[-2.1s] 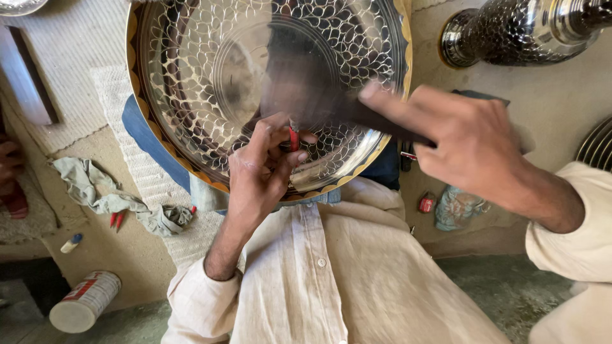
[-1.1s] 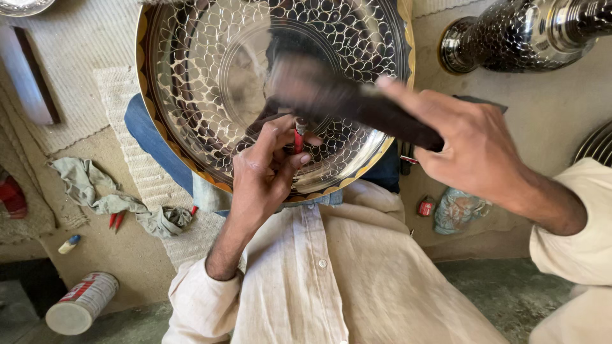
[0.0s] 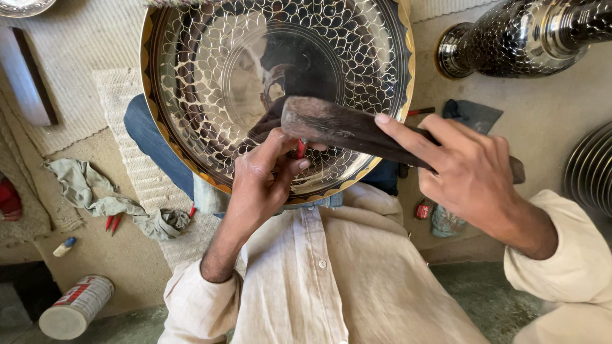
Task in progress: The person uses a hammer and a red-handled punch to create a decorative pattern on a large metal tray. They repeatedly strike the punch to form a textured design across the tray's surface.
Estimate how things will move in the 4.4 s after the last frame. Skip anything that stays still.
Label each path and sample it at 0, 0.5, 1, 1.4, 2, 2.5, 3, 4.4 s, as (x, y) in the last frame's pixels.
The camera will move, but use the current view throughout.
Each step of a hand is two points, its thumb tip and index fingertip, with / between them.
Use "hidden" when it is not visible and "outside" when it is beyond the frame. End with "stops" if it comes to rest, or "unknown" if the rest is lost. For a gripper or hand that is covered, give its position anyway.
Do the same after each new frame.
dark wooden mallet stick: (392, 140) (389, 131) (456, 121) (493, 117) (429, 115) (403, 120) (377, 141) (382, 140)
red-handled metal punch: (301, 149) (277, 133) (307, 146) (312, 150) stops
left hand: (304, 157)/(300, 140) (287, 145)/(283, 117) (304, 161)/(310, 126) (309, 167)/(320, 133) (311, 166)/(321, 131) (308, 166)/(319, 130) (313, 168)/(321, 145) (311, 167)/(330, 133)
right hand: (421, 156)/(393, 109) (413, 165)/(426, 115) (398, 165)/(431, 135) (419, 168)/(463, 139) (409, 168)/(430, 113) (404, 170)/(403, 116) (402, 169)/(407, 108) (407, 165)/(417, 110)

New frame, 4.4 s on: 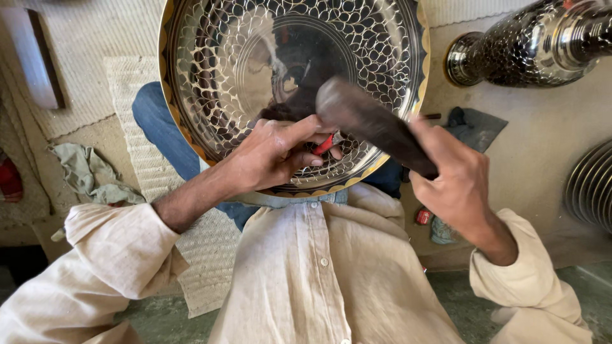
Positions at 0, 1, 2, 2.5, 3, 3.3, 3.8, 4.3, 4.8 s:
dark wooden mallet stick: (390, 136) (405, 149) (503, 167) (380, 136) (382, 131) (448, 114) (426, 119) (386, 135) (435, 119)
right hand: (414, 163)/(428, 107) (419, 177)/(430, 131) (419, 174)/(456, 165) (400, 174)/(409, 130) (405, 166)/(411, 124) (402, 164)/(438, 115) (408, 160)/(431, 113) (408, 164)/(414, 125) (405, 167)/(448, 109)

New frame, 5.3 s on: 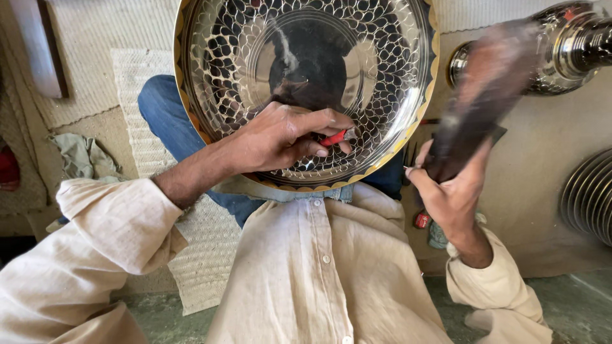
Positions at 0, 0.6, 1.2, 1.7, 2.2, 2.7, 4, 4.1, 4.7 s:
dark wooden mallet stick: (473, 110) (404, 131) (488, 118) (469, 153) (512, 139) (436, 124) (474, 112) (403, 139) (472, 111)
red-handled metal punch: (335, 138) (335, 140) (334, 132) (327, 103) (335, 129) stops
left hand: (325, 151)/(350, 120) (327, 154)/(350, 124) (325, 146)/(347, 117) (322, 125)/(336, 94) (329, 144)/(351, 114) (327, 147)/(352, 115) (326, 145)/(351, 114) (330, 149)/(345, 124) (329, 149)/(350, 114)
right hand: (415, 165)/(470, 112) (413, 172)/(440, 126) (428, 162)/(505, 124) (409, 167)/(435, 157) (436, 169)/(519, 151) (418, 172)/(455, 124) (423, 169)/(463, 116) (427, 162)/(456, 113) (419, 165)/(465, 114)

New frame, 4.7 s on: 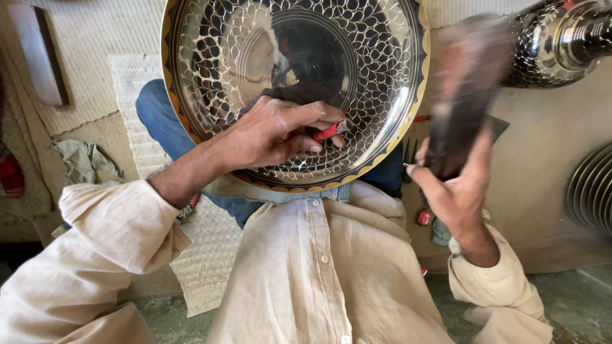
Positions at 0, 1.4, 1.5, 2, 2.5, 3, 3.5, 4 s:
dark wooden mallet stick: (462, 107) (487, 161) (460, 169) (467, 129) (498, 120) (539, 120) (408, 104) (443, 93)
red-handled metal punch: (328, 132) (305, 91) (314, 102) (318, 122) (330, 129) stops
left hand: (320, 149)/(339, 114) (302, 113)/(309, 78) (313, 122)/(319, 88) (318, 143)/(323, 104) (329, 143)/(340, 107) stops
right hand: (412, 163)/(456, 110) (412, 161)/(461, 144) (400, 157)/(453, 133) (406, 170)/(437, 141) (427, 164)/(464, 147) (444, 148)/(544, 111) (416, 147)/(439, 89) (419, 143)/(444, 90)

